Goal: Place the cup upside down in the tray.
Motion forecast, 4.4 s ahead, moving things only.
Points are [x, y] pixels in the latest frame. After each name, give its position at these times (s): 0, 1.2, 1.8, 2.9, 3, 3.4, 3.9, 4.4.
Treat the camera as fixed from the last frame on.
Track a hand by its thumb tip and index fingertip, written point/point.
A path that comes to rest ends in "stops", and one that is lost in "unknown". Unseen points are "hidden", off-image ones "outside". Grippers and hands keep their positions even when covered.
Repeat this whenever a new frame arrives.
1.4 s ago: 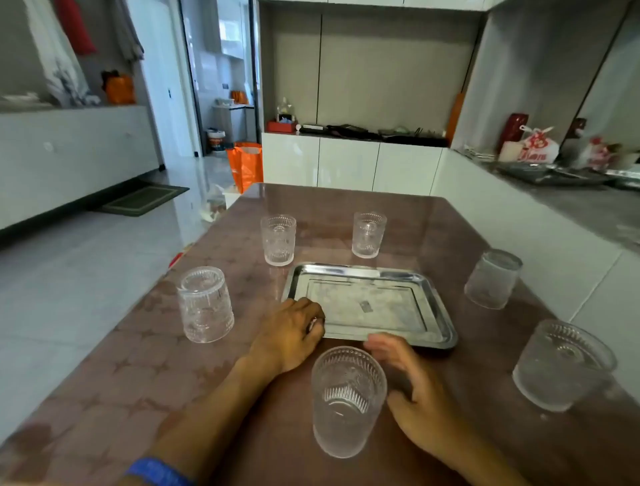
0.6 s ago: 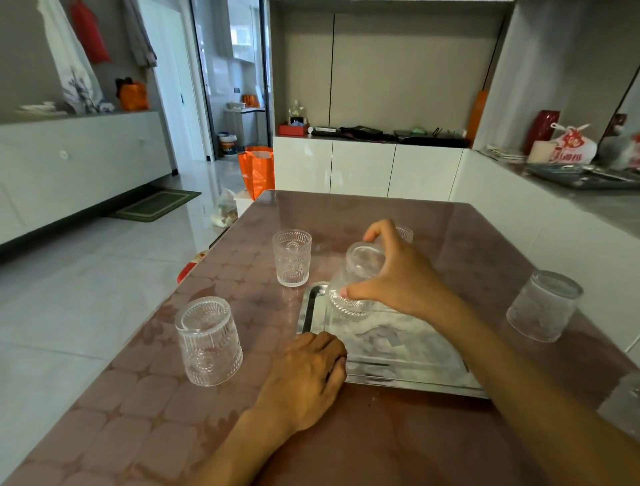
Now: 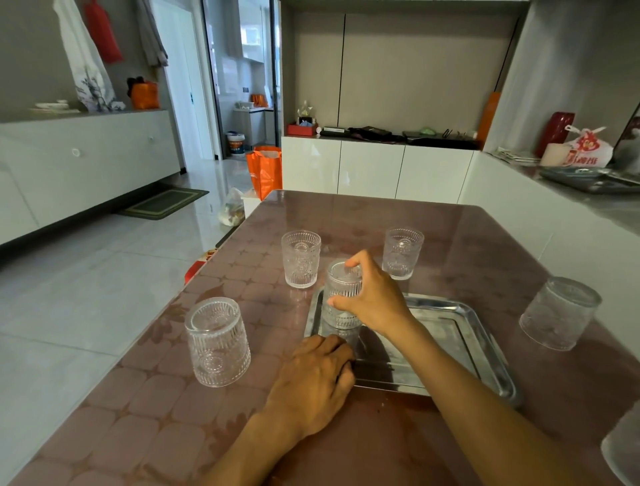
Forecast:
clear ribbed glass cup: [217, 342] [288, 327] [415, 309] [398, 296] stops
clear ribbed glass cup: [301, 259] [301, 259] [301, 259] [301, 259] [301, 259] [302, 256] [285, 270] [446, 356]
left hand: [351, 363]/[355, 362] [331, 361]/[304, 296] [356, 356]/[332, 302] [322, 323]/[321, 309] [300, 298]/[302, 288] [321, 275]/[292, 267] [327, 292]/[302, 278] [400, 365]/[426, 302]
right hand: [327, 300]/[348, 269] [303, 393]/[327, 304] [393, 315]/[423, 285] [385, 347]/[393, 334] [378, 365]/[382, 361] [378, 362]/[383, 364] [385, 353]/[393, 339] [463, 319]/[419, 331]

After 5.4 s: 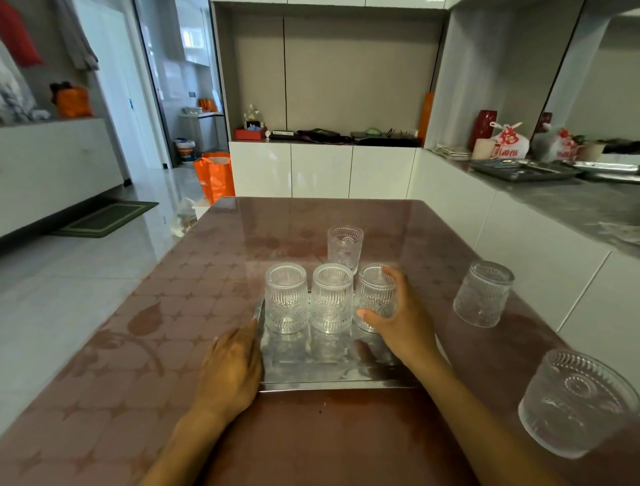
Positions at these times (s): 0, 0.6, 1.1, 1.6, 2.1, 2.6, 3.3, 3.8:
clear ribbed glass cup: [573, 403] [573, 403] [562, 397] [306, 338] [274, 340] [280, 335] stops
clear ribbed glass cup: [483, 294] [483, 294] [483, 294] [483, 294] [483, 294] [484, 288] [463, 283] [338, 329]
left hand: [256, 342]/[264, 331] [267, 333]/[265, 356] [259, 329]/[266, 325] [253, 325]/[263, 319] [249, 326]/[261, 327] [250, 315]/[264, 306] [258, 320]/[273, 316] [254, 321]/[271, 311]
right hand: [357, 313]/[380, 269] [588, 416]/outside [498, 417]/[558, 356] [293, 362]/[311, 291] [260, 349]/[277, 308] [452, 290]/[517, 260] [431, 291]/[482, 256] [316, 348]/[338, 296]

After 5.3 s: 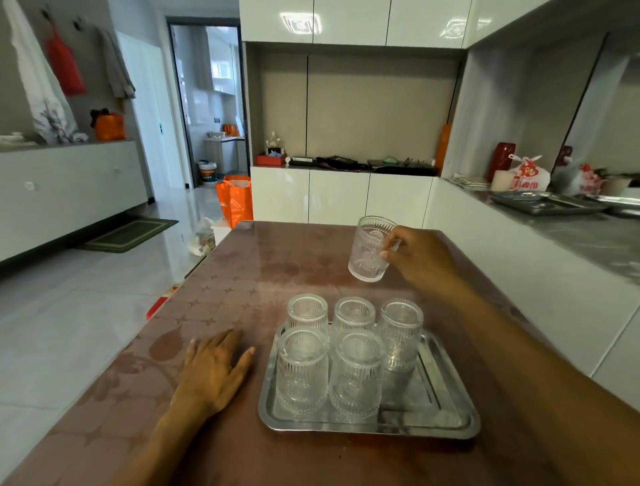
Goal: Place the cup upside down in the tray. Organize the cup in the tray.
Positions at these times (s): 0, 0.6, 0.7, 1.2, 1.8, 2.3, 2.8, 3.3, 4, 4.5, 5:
clear ribbed glass cup: [400, 332] [400, 332] [400, 332] [400, 332] [400, 332] [400, 332] [404, 320] stops
clear ribbed glass cup: [372, 248] [393, 314] [392, 314] [450, 332] [416, 376] [411, 373] [413, 374] [412, 374] [414, 375] stops
left hand: [247, 345]/[236, 331] [405, 373]/[365, 284] [409, 368]/[362, 289] [414, 363]/[391, 309] [336, 394]/[326, 366] [286, 409]/[281, 318] [289, 406]/[290, 323] [239, 281]/[255, 278] [272, 295]/[318, 303] [314, 331]/[306, 299] [350, 380]/[368, 368]
right hand: [384, 253]/[386, 251] [427, 337]/[430, 302] [414, 350]/[433, 279] [417, 362]/[455, 300] [390, 401]/[414, 336] [429, 427]/[411, 324] [428, 417]/[411, 324] [474, 287]/[447, 285] [434, 311]/[399, 322] [422, 277]/[416, 275] [343, 297]/[342, 303]

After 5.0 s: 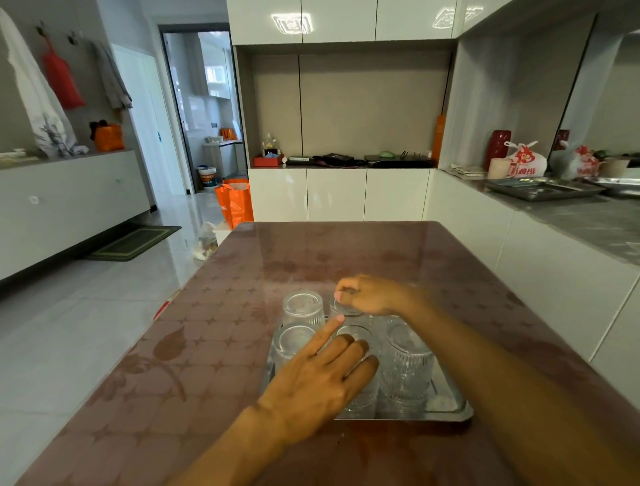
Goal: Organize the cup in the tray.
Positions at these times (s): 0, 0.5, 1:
left hand: [344, 367]/[361, 355] [423, 455]/[415, 409] [245, 316]/[260, 304]
right hand: [337, 290]/[337, 296] [393, 287]/[388, 302] [433, 342]/[420, 312]

